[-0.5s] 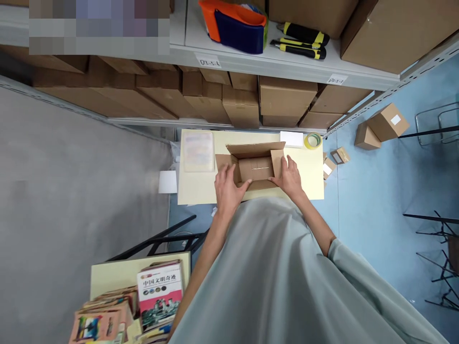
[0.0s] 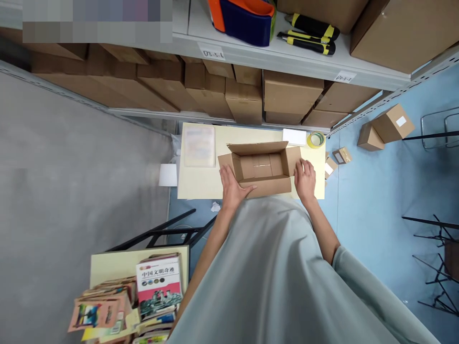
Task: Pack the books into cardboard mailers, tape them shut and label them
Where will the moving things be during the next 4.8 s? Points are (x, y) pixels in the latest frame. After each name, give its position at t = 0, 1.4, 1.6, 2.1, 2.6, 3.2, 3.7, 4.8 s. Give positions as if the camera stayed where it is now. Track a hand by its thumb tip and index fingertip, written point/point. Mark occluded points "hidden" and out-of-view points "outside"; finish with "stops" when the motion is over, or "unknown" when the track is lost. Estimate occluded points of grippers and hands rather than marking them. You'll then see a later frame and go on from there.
small brown cardboard box: (261, 168) (255, 167) (258, 160) stops
pale paperback book: (200, 147) (200, 147) (200, 147) (198, 147) (176, 144) (257, 171) (267, 167) (262, 180)
left hand: (257, 186)/(227, 162) (224, 171)/(217, 161) (195, 161)/(189, 155) (185, 154)/(186, 157) (151, 145)/(163, 150) (247, 172)/(248, 170) (261, 174)/(256, 171) (269, 192)/(265, 174)
right hand: (295, 170)/(296, 160) (260, 165)/(266, 154) (205, 162)/(207, 155) (204, 157)/(207, 159) (174, 163)/(193, 161) (269, 162)/(268, 162) (275, 169)/(277, 164) (281, 183)/(279, 176)

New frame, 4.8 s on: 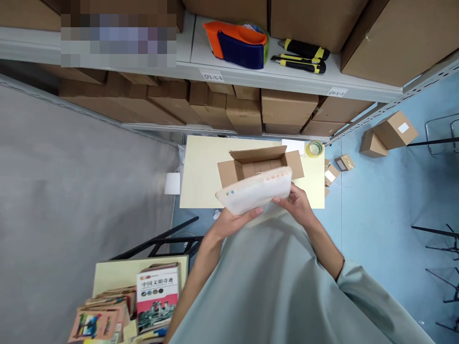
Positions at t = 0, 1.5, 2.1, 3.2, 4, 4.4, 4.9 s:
pale paperback book: (256, 194) (281, 180) (279, 194) (282, 193) (286, 189) stops
left hand: (262, 206)/(260, 188) (260, 203)/(264, 182) (258, 203)/(253, 180) (263, 198)/(259, 181) (276, 198)/(275, 182) (271, 194)/(270, 181) (265, 193)/(260, 180)
right hand: (273, 198)/(273, 190) (273, 194)/(273, 185) (281, 196)/(281, 181) (283, 194)/(282, 180) (287, 189)/(284, 180) (289, 190)/(287, 178) (290, 192)/(287, 179)

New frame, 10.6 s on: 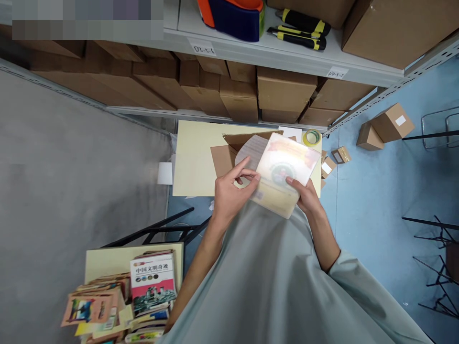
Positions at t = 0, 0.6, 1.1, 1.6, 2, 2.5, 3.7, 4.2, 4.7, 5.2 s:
small brown cardboard box: (244, 155) (244, 155) (244, 155) (244, 155) (244, 155) (244, 155) (244, 155) (244, 155) (244, 155) (255, 157)
pale paperback book: (283, 175) (284, 172) (285, 169) (287, 167) (284, 171) (281, 177) (130, 170) (80, 154) (144, 145) (194, 130)
left hand: (257, 177)/(251, 156) (256, 178)/(252, 155) (256, 176)/(253, 154) (257, 174)/(250, 152) (257, 175)/(245, 151) (251, 170)/(246, 152) (211, 167)/(206, 152) (228, 182)/(238, 171) (231, 186)/(246, 175) (242, 180)/(247, 175)
right hand: (287, 177)/(285, 164) (287, 176)/(286, 164) (288, 175)/(287, 163) (289, 174)/(287, 163) (289, 175)/(287, 164) (288, 178)/(287, 165) (266, 182)/(270, 167) (235, 176)/(244, 175) (237, 168)/(254, 169) (260, 151)/(263, 149)

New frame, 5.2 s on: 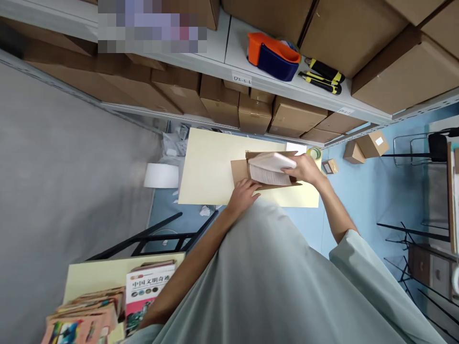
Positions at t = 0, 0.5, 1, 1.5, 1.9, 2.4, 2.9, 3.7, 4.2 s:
left hand: (258, 192)/(263, 187) (254, 193)/(262, 189) (255, 189)/(241, 176) unknown
right hand: (283, 170)/(284, 168) (273, 178)/(273, 174) (285, 171)/(283, 163) (295, 182)/(299, 174) (286, 198)/(289, 181) (288, 176)/(295, 159) (289, 172)/(289, 166) (288, 176)/(287, 172) (264, 65)/(277, 50)

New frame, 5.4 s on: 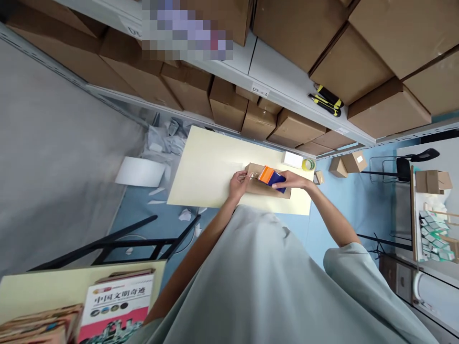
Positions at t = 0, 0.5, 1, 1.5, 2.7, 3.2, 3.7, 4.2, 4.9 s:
orange and blue tape dispenser: (273, 179) (271, 185) (271, 186) (272, 188) (272, 188) (271, 188) (271, 189) (271, 190) (284, 181)
left hand: (251, 174)/(247, 173) (249, 171)/(247, 169) (260, 179)/(258, 181) (261, 181)/(259, 183) (239, 172)/(240, 174) (262, 181)/(257, 176) (260, 182)/(255, 175) (252, 185)/(245, 168) (239, 173)/(228, 161)
right hand: (271, 187)/(276, 187) (268, 188)/(273, 190) (268, 190)/(273, 191) (269, 193)/(273, 192) (270, 194)/(275, 194) (269, 195)/(273, 194) (269, 195)/(273, 194) (267, 195)/(276, 197) (274, 186)/(290, 187)

